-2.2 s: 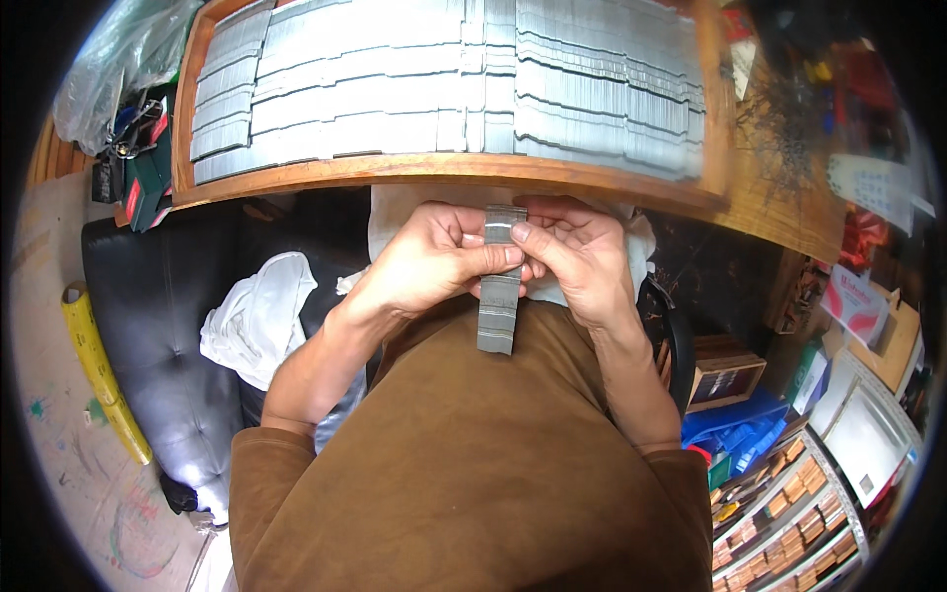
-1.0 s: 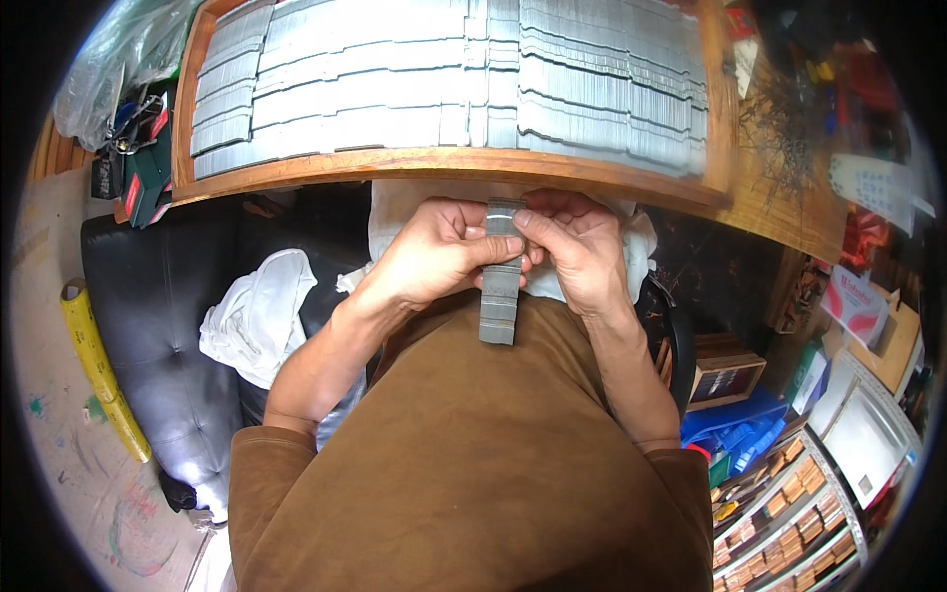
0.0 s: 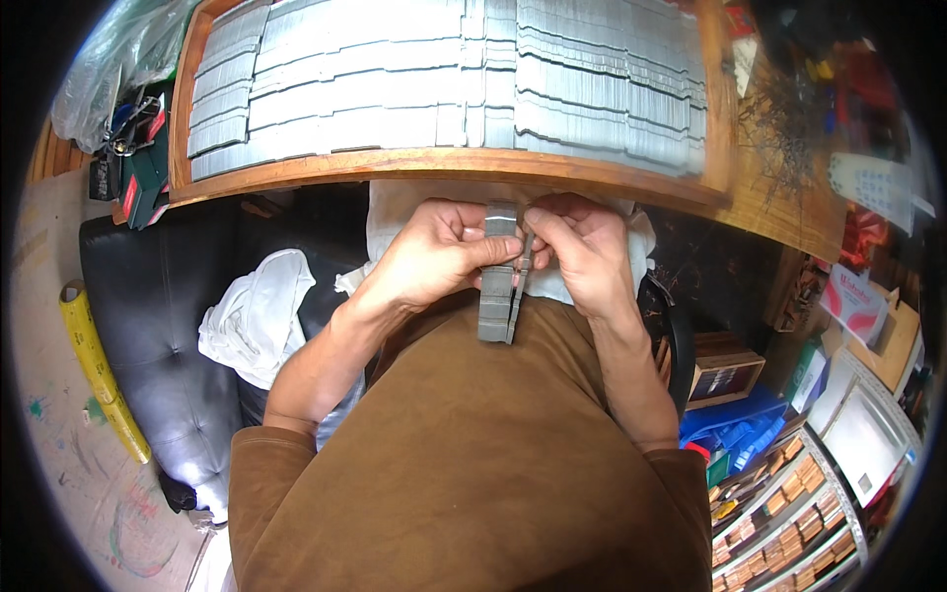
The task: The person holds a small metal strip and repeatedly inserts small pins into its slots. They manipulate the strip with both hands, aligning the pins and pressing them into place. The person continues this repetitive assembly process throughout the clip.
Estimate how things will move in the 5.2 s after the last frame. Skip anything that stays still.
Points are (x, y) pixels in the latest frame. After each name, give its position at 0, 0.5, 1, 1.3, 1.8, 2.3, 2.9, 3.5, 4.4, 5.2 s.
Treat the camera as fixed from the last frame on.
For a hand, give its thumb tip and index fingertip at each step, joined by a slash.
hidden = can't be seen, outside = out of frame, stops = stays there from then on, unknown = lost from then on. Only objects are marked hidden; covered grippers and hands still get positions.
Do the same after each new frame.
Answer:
bundle of thin metal strips: (497, 274) (503, 277) (510, 288) (510, 281) (505, 264) (497, 260) (496, 256) (496, 262) (492, 273) (492, 272)
thin metal needle: (519, 290) (722, 298) hidden hidden hidden hidden hidden hidden hidden hidden
left hand: (519, 244)/(518, 247) (527, 244)/(527, 244) (536, 259)/(541, 260) (530, 249)/(536, 251) (527, 230)/(530, 230) (518, 238)/(527, 225) (498, 264)/(509, 243) (501, 271)/(509, 250) (495, 275)/(516, 250) (503, 281)/(515, 264)
right hand: (528, 215)/(524, 215) (795, 227)/(787, 212) (533, 233)/(531, 226) (527, 219)/(522, 214) (518, 205)/(507, 200) (510, 215)/(504, 208) (501, 261)/(509, 248) (507, 260)/(517, 247) (498, 273)/(504, 259) (499, 274)/(498, 260)

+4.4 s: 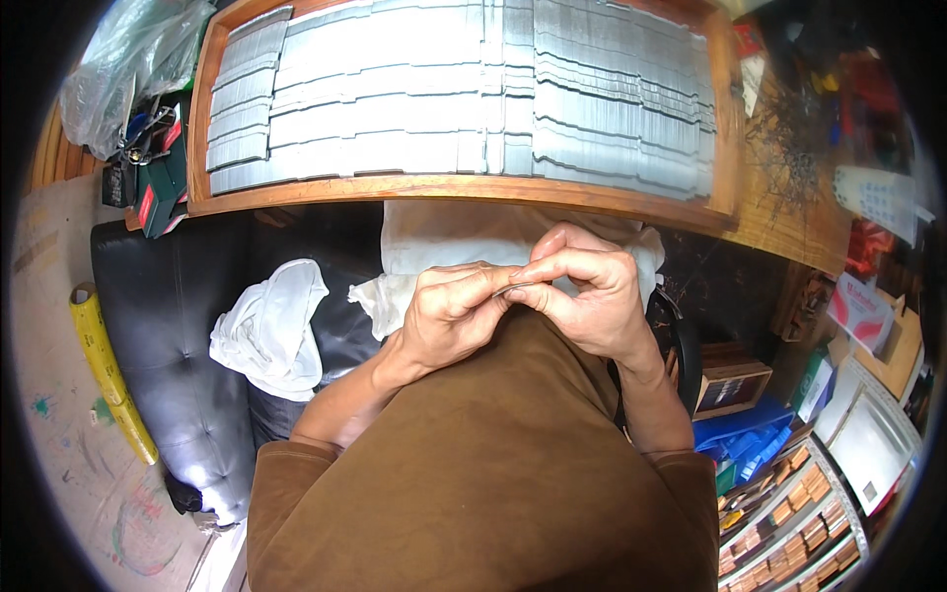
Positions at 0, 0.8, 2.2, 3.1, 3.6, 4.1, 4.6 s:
bundle of thin metal strips: (507, 290) (507, 289) (538, 277) (548, 307) (556, 293) (545, 280) (538, 298)
left hand: (509, 292)/(531, 269) (517, 297)/(529, 281) (552, 252)/(553, 251) (561, 311)/(568, 294) (569, 297)/(576, 276) (559, 276)/(558, 240) (550, 277)/(556, 264)
right hand: (514, 291)/(520, 277) (514, 292)/(513, 278) (632, 270)/(645, 254) (558, 271)/(566, 255) (607, 224)/(614, 214) (544, 370)/(550, 338) (522, 381)/(528, 365)

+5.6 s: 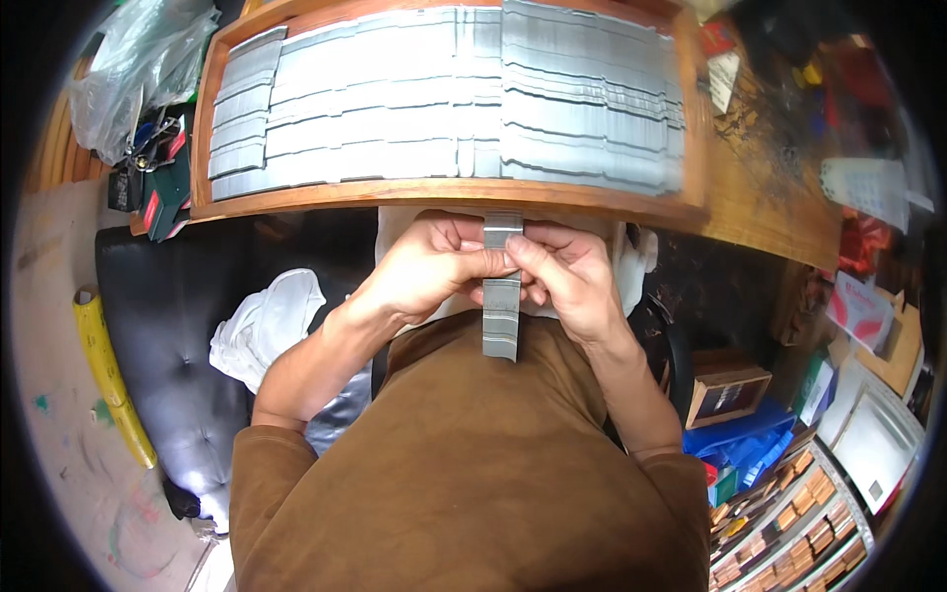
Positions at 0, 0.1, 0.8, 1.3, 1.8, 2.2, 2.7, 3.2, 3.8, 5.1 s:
bundle of thin metal strips: (502, 286) (503, 286) (479, 279) (473, 283) (474, 282) (476, 283) (477, 284) (484, 280) (485, 288) (480, 275)
left hand: (519, 261)/(522, 261) (520, 255)/(525, 254) (488, 284)/(496, 268) (479, 287)/(487, 269) (482, 288)/(486, 274) (484, 288)/(488, 274) (487, 289)/(491, 275) (484, 283)/(495, 271) (497, 293)/(504, 277) (492, 282)/(502, 263)
right hand: (519, 249)/(506, 247) (512, 229)/(498, 229) (484, 283)/(486, 268) (482, 286)/(486, 266) (483, 286)/(493, 274) (485, 286)/(498, 277) (491, 284)/(501, 275) (699, 263)/(706, 260) (512, 285)/(516, 279) (491, 278)/(491, 262)

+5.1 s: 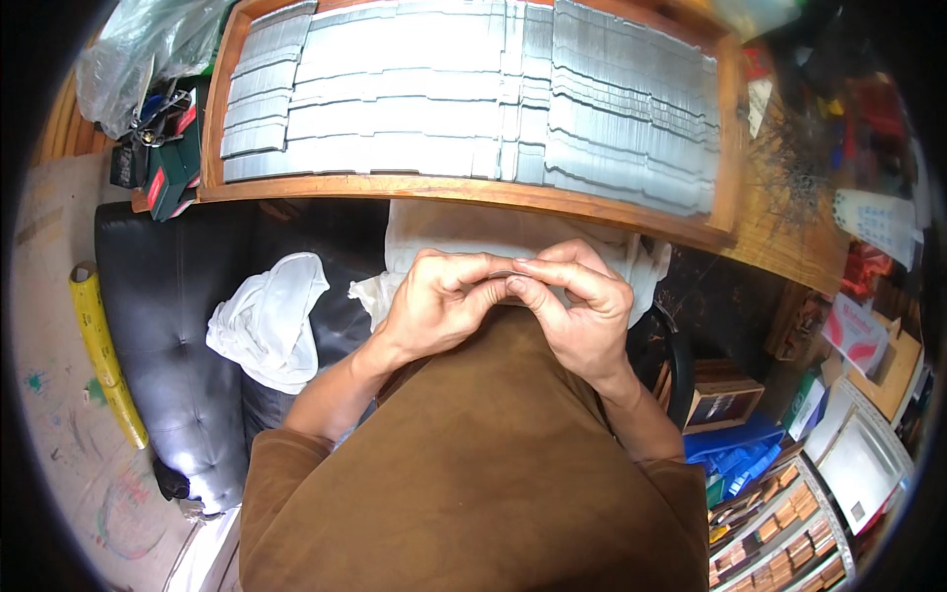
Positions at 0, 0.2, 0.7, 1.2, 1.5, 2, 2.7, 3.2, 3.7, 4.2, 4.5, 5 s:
left hand: (514, 283)/(525, 264) (512, 291)/(521, 273) (515, 294)/(520, 276) (531, 258)/(537, 255) (512, 260)/(518, 248) (504, 290)/(517, 275) stops
right hand: (515, 280)/(517, 263) (514, 287)/(517, 274) (519, 287)/(524, 275) (528, 237)/(518, 231) (513, 247)/(510, 237) (510, 289)/(517, 278) (512, 294)/(526, 286) (514, 292)/(530, 287) (515, 294)/(531, 287) (520, 289)/(532, 283) (519, 288)/(531, 285) (530, 283)/(540, 281)

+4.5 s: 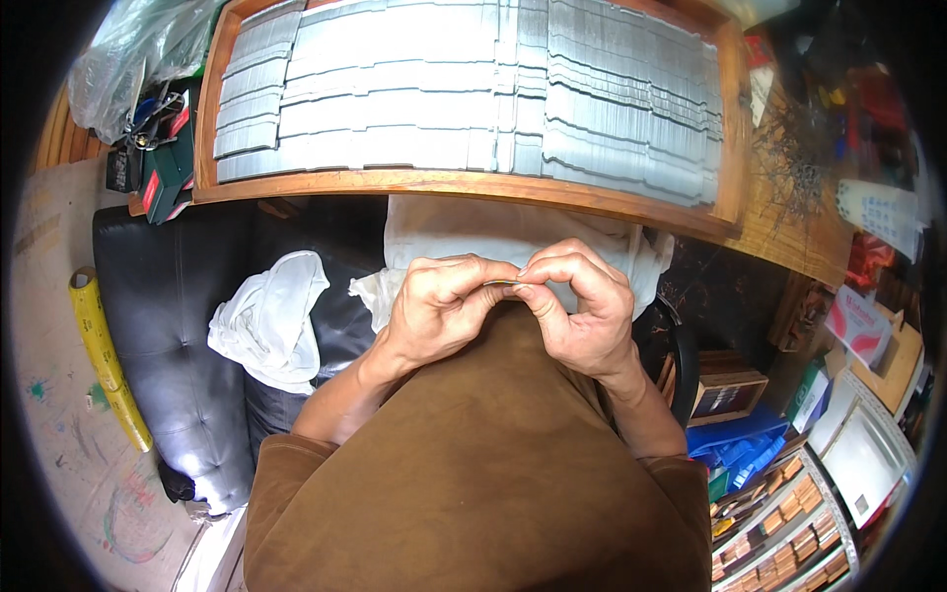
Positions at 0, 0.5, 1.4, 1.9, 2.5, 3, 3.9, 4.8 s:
bundle of thin metal strips: (502, 283) (507, 279) (533, 292) (638, 294) (582, 326) (513, 299) (523, 295) (513, 298)
left hand: (509, 289)/(514, 275) (511, 285)/(520, 273) (535, 298)/(546, 279) (607, 266)/(670, 251) (574, 315)/(622, 294) (523, 298)/(532, 280) (531, 298)/(537, 272) (524, 303)/(535, 280)
right hand: (519, 283)/(531, 279) (530, 277)/(540, 275) (558, 292)/(566, 283) (648, 288)/(671, 269) (588, 360)/(611, 310) (521, 298)/(518, 283) (542, 283)/(531, 263) (532, 299)/(539, 290)

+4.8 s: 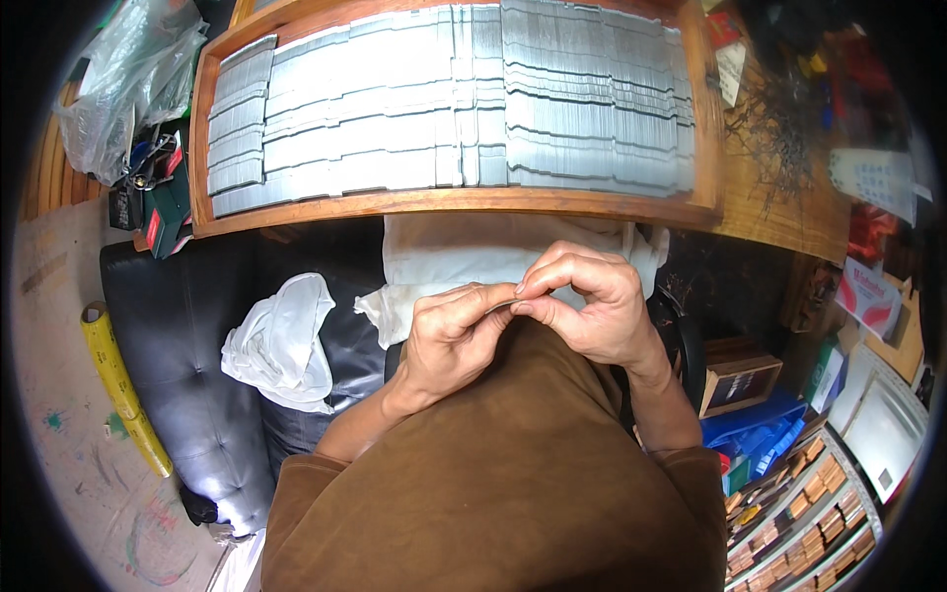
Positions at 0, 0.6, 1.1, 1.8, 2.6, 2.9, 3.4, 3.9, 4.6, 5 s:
left hand: (516, 309)/(523, 286) (514, 308)/(522, 288) (519, 309)/(525, 287) (518, 309)/(523, 286) (518, 305)/(523, 284) (521, 307)/(527, 284) (526, 305)/(531, 288) (524, 315)/(530, 293) (525, 319)/(537, 300) (521, 315)/(538, 300)
right hand: (520, 305)/(526, 296) (520, 303)/(531, 296) (521, 302)/(535, 294) (521, 300)/(535, 294) (524, 300)/(533, 292) (532, 295)/(539, 290) (769, 263)/(779, 262) (530, 308)/(535, 298) (516, 321)/(512, 304) (506, 317)/(506, 300)

